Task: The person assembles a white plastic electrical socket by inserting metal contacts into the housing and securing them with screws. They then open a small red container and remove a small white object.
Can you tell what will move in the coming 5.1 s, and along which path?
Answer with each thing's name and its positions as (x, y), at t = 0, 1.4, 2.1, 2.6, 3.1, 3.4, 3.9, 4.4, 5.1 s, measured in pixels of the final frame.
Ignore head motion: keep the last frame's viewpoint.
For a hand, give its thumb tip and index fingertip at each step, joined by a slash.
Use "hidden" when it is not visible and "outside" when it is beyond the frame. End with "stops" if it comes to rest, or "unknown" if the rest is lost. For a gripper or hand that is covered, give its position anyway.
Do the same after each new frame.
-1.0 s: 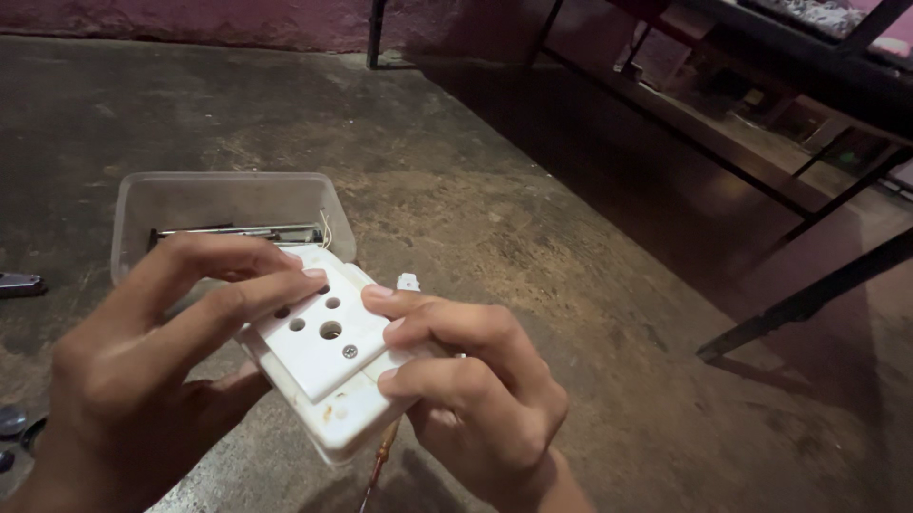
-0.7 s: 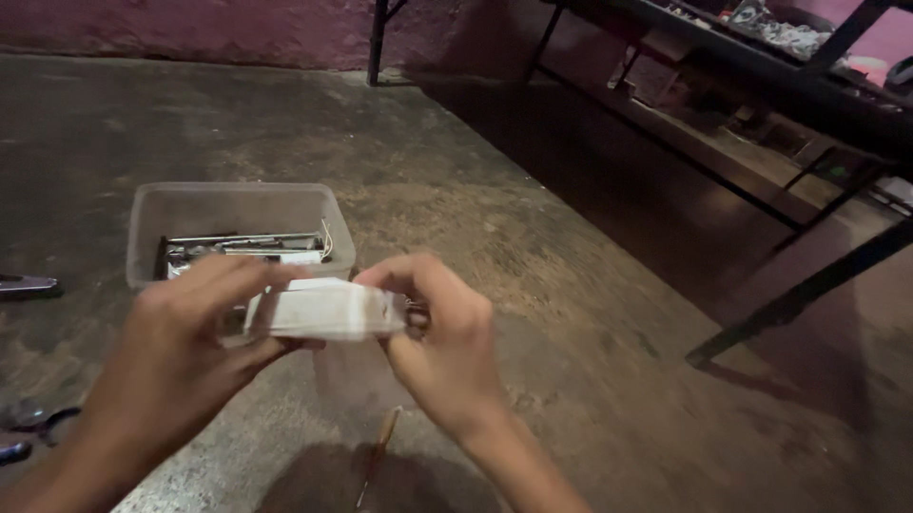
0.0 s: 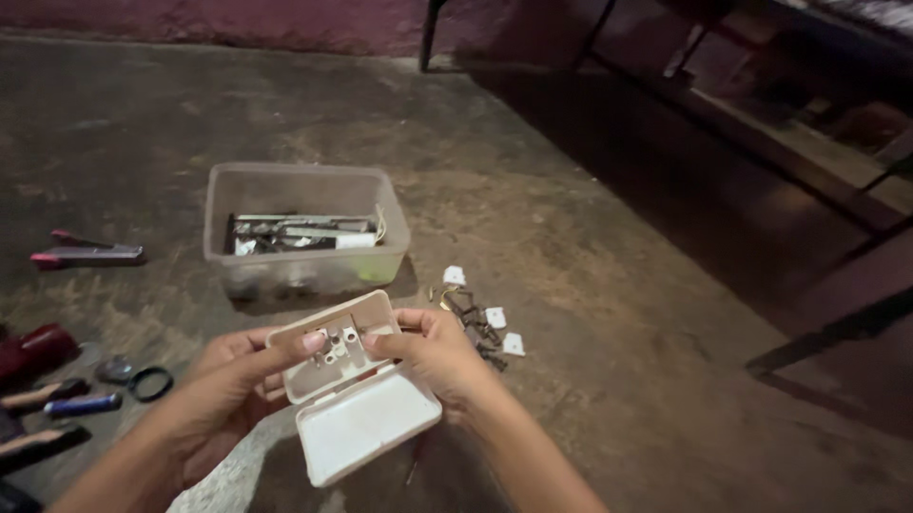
white hinged socket box: (352, 385) (335, 413) stops
red flashlight body: (31, 353) (31, 353) (31, 353) (47, 336) (0, 296) outside outside outside outside
left hand: (311, 339)/(328, 339) outside/(31, 442) (14, 383)/(4, 364) (68, 381)/(63, 370) (40, 355)/(49, 331) outside/(4, 283) outside outside outside
right hand: (369, 344)/(361, 328) (306, 442)/(266, 398) (163, 398)/(126, 375) (111, 360)/(129, 335) (124, 337)/(132, 311) (111, 331)/(114, 313) (96, 343)/(91, 330) (124, 345)/(111, 339) (115, 339)/(113, 338)

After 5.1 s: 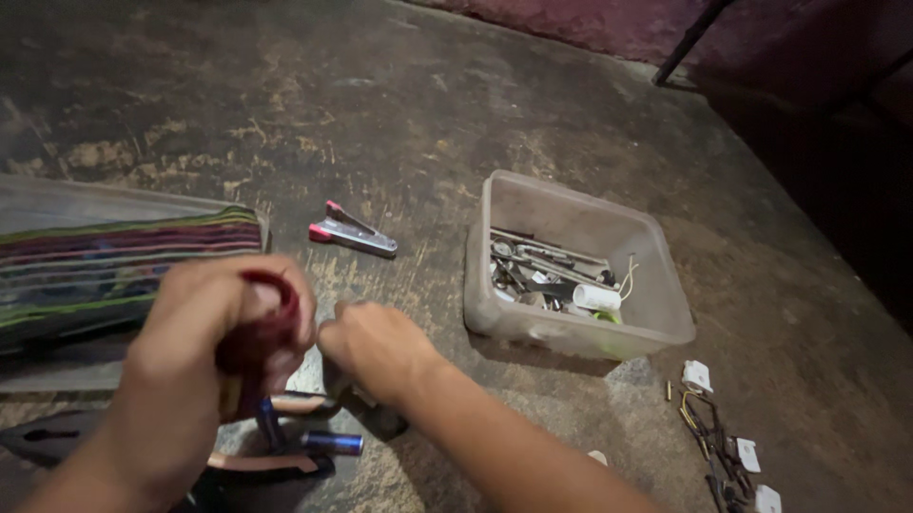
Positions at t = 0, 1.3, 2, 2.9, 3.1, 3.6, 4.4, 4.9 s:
red flashlight body: (254, 342) hidden hidden hidden hidden outside outside outside
small clear lens disc: hidden outside outside outside (434, 473) (270, 371) (369, 503) outside
silver reflector cone: (364, 405) (364, 405) (364, 405) (364, 405) (364, 405) (364, 405) (457, 455) (467, 478)
left hand: (247, 302)/(274, 334) outside outside outside/(606, 508) (416, 484)/(449, 455) (241, 378)/(304, 373) (350, 497)/(361, 512) (355, 474)/(380, 500)

